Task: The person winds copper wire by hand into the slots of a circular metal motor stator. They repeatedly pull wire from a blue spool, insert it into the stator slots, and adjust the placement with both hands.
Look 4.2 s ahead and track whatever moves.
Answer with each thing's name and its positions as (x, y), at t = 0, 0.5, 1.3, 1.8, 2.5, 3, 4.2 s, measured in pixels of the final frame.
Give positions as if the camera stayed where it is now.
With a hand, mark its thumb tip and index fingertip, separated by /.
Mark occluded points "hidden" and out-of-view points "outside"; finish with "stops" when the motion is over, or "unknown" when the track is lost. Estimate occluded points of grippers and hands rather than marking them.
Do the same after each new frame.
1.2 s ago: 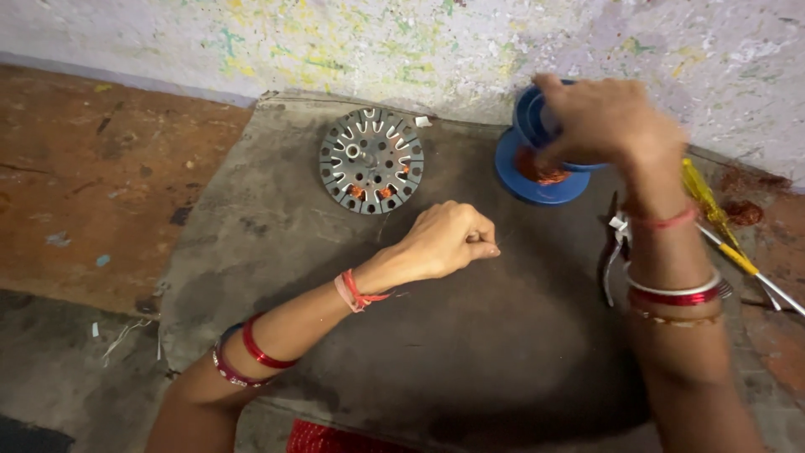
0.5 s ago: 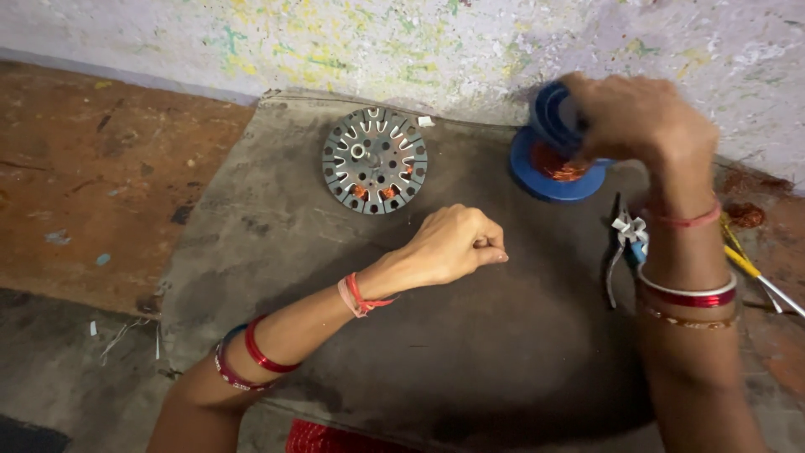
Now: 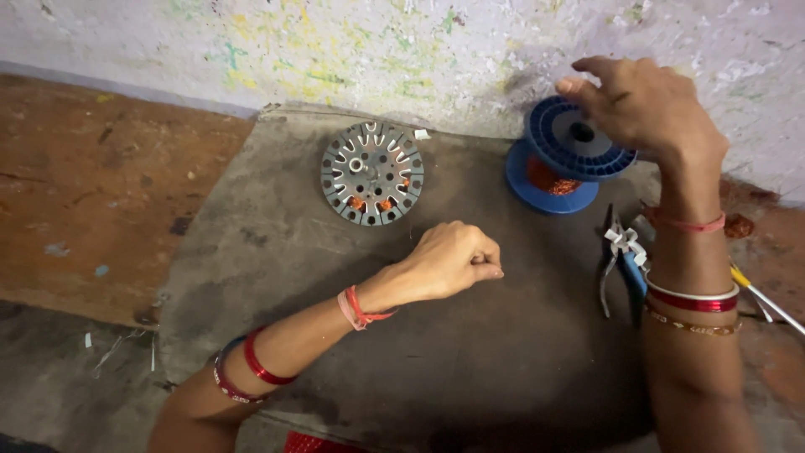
blue spool of copper wire: (570, 155) (571, 152) (571, 152) (562, 153) (559, 163) (553, 154) (547, 155)
left hand: (496, 276)/(494, 270) (496, 277)/(493, 273) (498, 279)/(493, 275) (500, 277)/(496, 273) (503, 263)/(502, 260) (492, 231)/(499, 224) (483, 237)/(489, 206)
right hand: (564, 92)/(582, 70) (628, 61)/(604, 52) (578, 75)/(601, 70) (534, 132)/(568, 80) (514, 142)/(564, 87) (527, 148)/(562, 90) (516, 151)/(569, 110)

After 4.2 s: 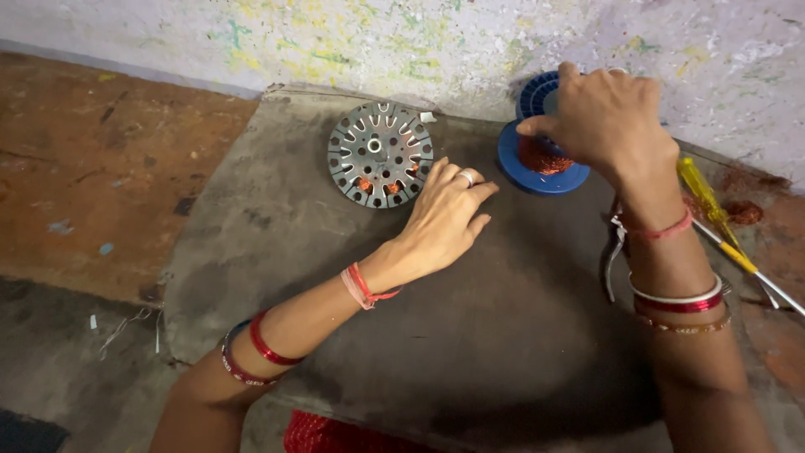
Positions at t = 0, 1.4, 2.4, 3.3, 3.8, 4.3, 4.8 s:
thin copper wire strand: hidden hidden (440, 155) (458, 137) (459, 133) (471, 126) (432, 143)
left hand: (485, 219)/(493, 188) (391, 102)/(389, 111) (382, 103)/(390, 112) (381, 106)/(386, 115) (377, 108)/(380, 107) (373, 108)/(377, 92) (370, 110)/(389, 97)
right hand: (521, 133)/(576, 91) (438, 165)/(439, 152) (445, 161)/(445, 154) (473, 133)/(471, 140) (479, 134)/(481, 118) (437, 180)/(410, 158) (438, 149)/(435, 136)

